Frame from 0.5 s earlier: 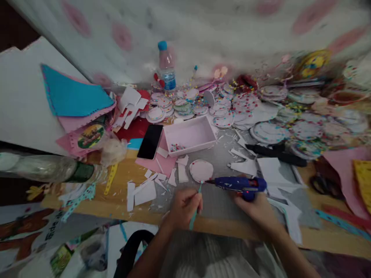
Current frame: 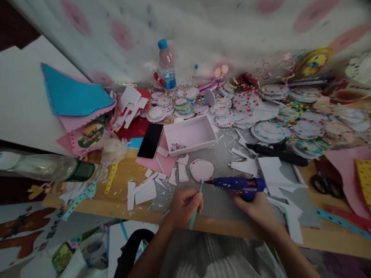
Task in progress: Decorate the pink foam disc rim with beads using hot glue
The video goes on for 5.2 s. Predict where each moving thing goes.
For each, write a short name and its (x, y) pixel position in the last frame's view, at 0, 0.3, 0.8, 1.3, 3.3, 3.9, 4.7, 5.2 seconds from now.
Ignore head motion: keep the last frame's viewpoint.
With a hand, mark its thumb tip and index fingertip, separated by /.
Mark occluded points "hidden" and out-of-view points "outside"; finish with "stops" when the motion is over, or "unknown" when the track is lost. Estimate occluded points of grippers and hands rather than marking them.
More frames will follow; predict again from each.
blue hot glue gun: (240, 185) (240, 185) (240, 184) (240, 184) (304, 186) (302, 190) stops
teal tweezers: (196, 207) (196, 207) (196, 207) (196, 207) (204, 218) (236, 213) (234, 193) (233, 193)
left hand: (200, 193)/(199, 211) (200, 193)/(199, 211) (200, 194)/(199, 211) (201, 193)/(199, 211) (207, 196)/(211, 216) (224, 191)/(227, 208) (216, 209)/(219, 184) (217, 209)/(218, 184)
right hand: (233, 192)/(232, 187) (233, 192)/(233, 188) (234, 192)/(232, 186) (235, 192)/(235, 187) (304, 199)/(322, 198) (230, 203)/(235, 216) (227, 185)/(231, 188) (226, 185)/(230, 188)

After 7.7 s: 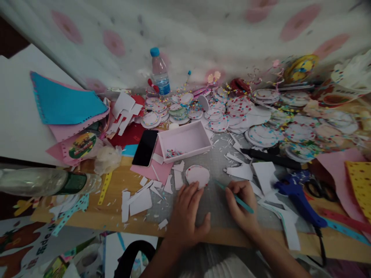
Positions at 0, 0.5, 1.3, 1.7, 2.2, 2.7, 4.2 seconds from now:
teal tweezers: (235, 198) (238, 205) (207, 149) (193, 151) (192, 145) (194, 147) (216, 140)
left hand: (204, 214)/(205, 190) (181, 205)/(188, 194) (168, 180)/(171, 160) (171, 185)/(173, 163) (171, 183)/(173, 160) (172, 183)/(173, 161) (170, 169)/(169, 157)
right hand: (228, 188)/(234, 194) (230, 197)/(229, 193) (197, 152)/(196, 148) (184, 155)/(189, 149) (185, 146)/(193, 143) (189, 149)/(197, 145) (205, 141)/(224, 138)

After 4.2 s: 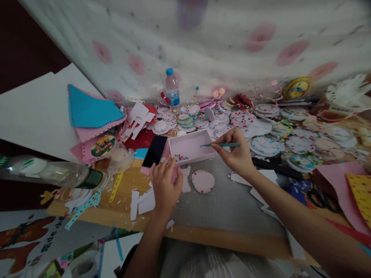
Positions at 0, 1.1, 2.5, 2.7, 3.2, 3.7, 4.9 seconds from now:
teal tweezers: (222, 144) (243, 197) (259, 201) (264, 204) (269, 205) (241, 166) (188, 156)
left hand: (179, 170)/(179, 158) (201, 194)/(205, 196) (183, 152)/(184, 158) (186, 140)/(186, 146) (192, 160)/(194, 163) (193, 165)/(194, 166) (190, 167)/(192, 170)
right hand: (212, 145)/(229, 143) (230, 194)/(254, 197) (256, 198)/(270, 200) (259, 202)/(276, 204) (261, 202)/(281, 204) (227, 164)/(241, 164) (187, 154)/(188, 154)

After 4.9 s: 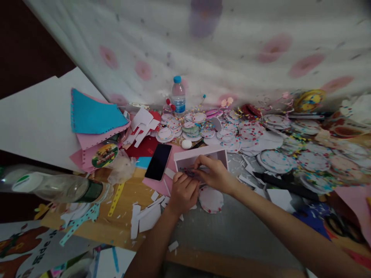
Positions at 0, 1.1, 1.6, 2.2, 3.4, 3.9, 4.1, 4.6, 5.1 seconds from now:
teal tweezers: (196, 170) (193, 171) (191, 171) (291, 202) (277, 250) (281, 227) (225, 180) (200, 169) (234, 179)
left hand: (198, 182)/(199, 185) (198, 183)/(198, 188) (198, 183)/(198, 188) (198, 166)/(198, 168) (210, 212)/(214, 211) (191, 181)/(194, 175) (187, 186)/(194, 178) (188, 187)/(195, 179) (189, 181)/(195, 174)
right hand: (196, 168)/(197, 169) (195, 169)/(193, 170) (195, 170)/(192, 172) (271, 197)/(285, 201) (264, 246)/(281, 253) (264, 223)/(279, 228) (221, 181)/(227, 183) (200, 170)/(201, 170) (225, 179)/(233, 180)

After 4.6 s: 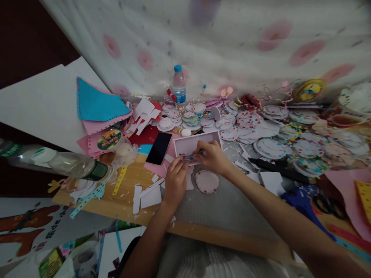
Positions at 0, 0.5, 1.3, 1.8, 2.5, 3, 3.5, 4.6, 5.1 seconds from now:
blue hot glue gun: (301, 204) (301, 204) (301, 204) (301, 204) (301, 204) (301, 204) (301, 204) (305, 209) (351, 207)
teal tweezers: (197, 154) (226, 157) (245, 204) (251, 206) (281, 211) (220, 217) (209, 229) (208, 222) (205, 214)
left hand: (185, 169)/(192, 162) (186, 163)/(192, 157) (210, 197)/(215, 199) (211, 199)/(216, 201) (153, 185)/(161, 190) (216, 197)/(227, 219) (207, 201)/(212, 225) (214, 198)/(211, 222) (212, 194)/(209, 216)
right hand: (196, 154)/(197, 155) (218, 157)/(225, 158) (240, 204)/(252, 206) (243, 206)/(258, 209) (263, 207)/(279, 217) (236, 234)/(232, 240) (213, 203)/(205, 185) (295, 214)/(312, 204) (347, 225)/(346, 214)

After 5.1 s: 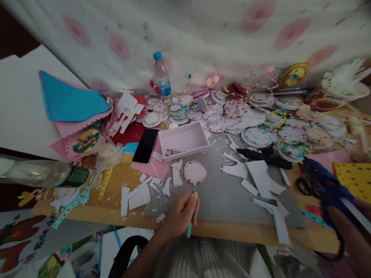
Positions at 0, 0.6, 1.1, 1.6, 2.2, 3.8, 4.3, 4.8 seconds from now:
blue hot glue gun: (328, 189) (235, 185) (230, 185) (230, 185) (229, 185) (230, 184) (246, 187) (265, 191)
teal tweezers: (191, 212) (192, 208) (192, 207) (192, 208) (192, 207) (191, 207) (191, 207) (204, 215)
left hand: (198, 191)/(196, 213) (199, 190)/(196, 210) (199, 191)/(196, 211) (199, 191)/(195, 211) (199, 191)/(196, 211) (199, 191)/(195, 212) (199, 192)/(195, 212) (205, 190)/(213, 214)
right hand: (324, 207)/(323, 196) (227, 194)/(235, 200) (226, 196)/(231, 200) (226, 196)/(230, 200) (227, 198)/(231, 201) (227, 197)/(234, 203) unknown

